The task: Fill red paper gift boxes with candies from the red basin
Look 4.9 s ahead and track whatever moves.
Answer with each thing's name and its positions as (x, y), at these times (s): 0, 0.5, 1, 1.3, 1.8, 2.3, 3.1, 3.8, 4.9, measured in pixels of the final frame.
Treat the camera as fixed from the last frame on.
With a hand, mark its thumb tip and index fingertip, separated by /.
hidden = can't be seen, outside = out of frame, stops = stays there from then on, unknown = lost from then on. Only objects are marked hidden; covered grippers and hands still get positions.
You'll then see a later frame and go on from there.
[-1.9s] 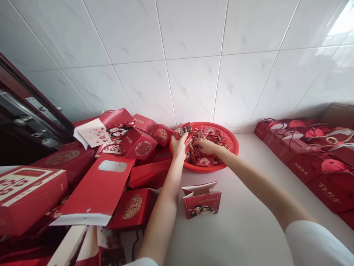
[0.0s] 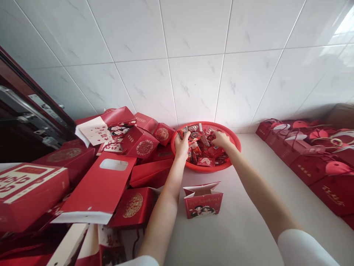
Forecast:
handful of assorted wrapped candies: (184, 132) (185, 132) (185, 132) (185, 132) (183, 132) (183, 132) (184, 131) hidden (187, 140)
small red wrapped candies: hidden hidden hidden hidden (207, 129) (206, 125) (212, 131) (217, 135) (210, 147)
right hand: (210, 142)/(209, 138) (208, 140)/(204, 139) (206, 148)/(206, 146) (204, 141)/(208, 140) (204, 127)/(205, 128) (207, 125)/(209, 125) (211, 132)/(212, 129) (215, 134)/(216, 131) (209, 156)/(215, 154)

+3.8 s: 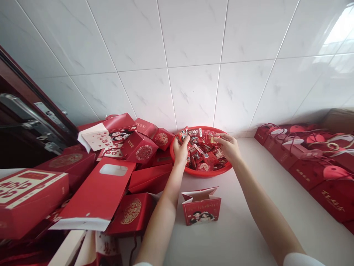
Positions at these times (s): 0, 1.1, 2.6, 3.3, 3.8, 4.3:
handful of assorted wrapped candies: hidden (186, 145) (196, 179) (197, 179) (198, 181) hidden
small red wrapped candies: (216, 140) (207, 153) (217, 176) (207, 176) hidden hidden
right hand: (213, 139)/(214, 136) (206, 161)/(212, 159) (208, 179)/(202, 180) (207, 175)/(203, 182) (203, 177)/(197, 183) (202, 161)/(200, 149)

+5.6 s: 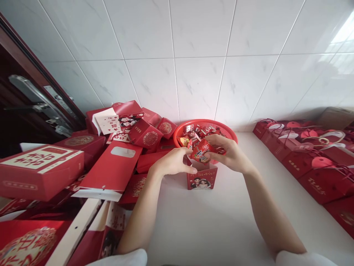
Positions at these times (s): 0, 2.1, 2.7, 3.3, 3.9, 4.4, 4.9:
red gift box with bride and groom print: (201, 177) (201, 176) (201, 175) (196, 166) (202, 157) (204, 160) (207, 163)
left hand: (197, 172)/(195, 157) (198, 173)/(199, 156) (199, 170)/(200, 156) (193, 142)/(194, 139) (196, 142)/(193, 130) (195, 142)/(191, 130) (198, 143)/(193, 136)

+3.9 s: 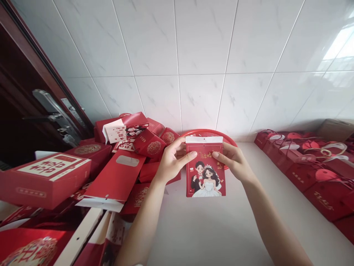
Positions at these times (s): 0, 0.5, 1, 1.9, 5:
red gift box with bride and groom print: (205, 168) (207, 171) (209, 174) (208, 172) hidden
left hand: (199, 152)/(196, 140) (198, 153)/(194, 141) (200, 154)/(196, 147) (200, 149)/(200, 153) (179, 144)/(178, 136)
right hand: (212, 152)/(207, 147) (217, 152)/(213, 139) (218, 151)/(216, 149) (219, 149)/(214, 147) unknown

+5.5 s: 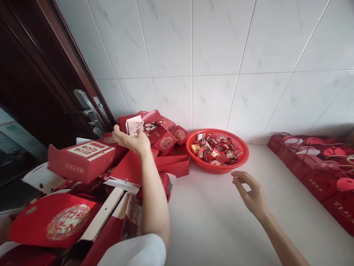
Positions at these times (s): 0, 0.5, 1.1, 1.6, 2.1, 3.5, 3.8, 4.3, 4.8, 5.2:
cream and red gift box with cartoon couple: (142, 126) (148, 112) (218, 179) (210, 188) (212, 186) (209, 187) stops
red candy packets with gold lettering: hidden hidden hidden hidden hidden (227, 138) (234, 137) (236, 141) (233, 139) (234, 136)
left hand: (137, 131)/(118, 121) (133, 111)/(134, 107) (219, 157)/(223, 159) (216, 172)/(218, 168) (222, 165)/(227, 164) (214, 151)/(213, 149) (215, 152)/(214, 151) (216, 142)/(215, 145) (223, 134)/(221, 139) (229, 137)/(223, 142)
right hand: (234, 178)/(231, 178) (232, 180)/(228, 180) (226, 187)/(228, 166) (214, 192)/(214, 179) (228, 149)/(227, 150) (230, 135)/(228, 140) (236, 133)/(235, 136) (239, 132)/(236, 135) (231, 138)/(233, 137) (230, 136)/(231, 134)

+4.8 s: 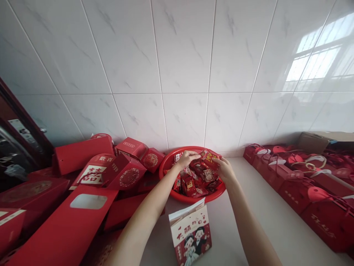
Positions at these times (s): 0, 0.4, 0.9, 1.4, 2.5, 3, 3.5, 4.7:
red candy packets with gold lettering: (213, 160) (214, 158) (215, 159) (218, 159) (214, 164) (212, 167) (212, 166) (215, 168)
left hand: (202, 155)/(201, 161) (209, 159)/(203, 165) (205, 168)/(207, 170) (199, 185)/(203, 179) (203, 159)/(201, 154) (206, 160)/(205, 160) (207, 162)/(204, 157) unknown
right hand: (211, 159)/(213, 157) (209, 158)/(210, 155) (211, 157)/(213, 156) (215, 155)/(216, 155) (209, 158)/(210, 158) (207, 161)/(207, 159) (206, 164)/(204, 159) (206, 162)/(205, 161)

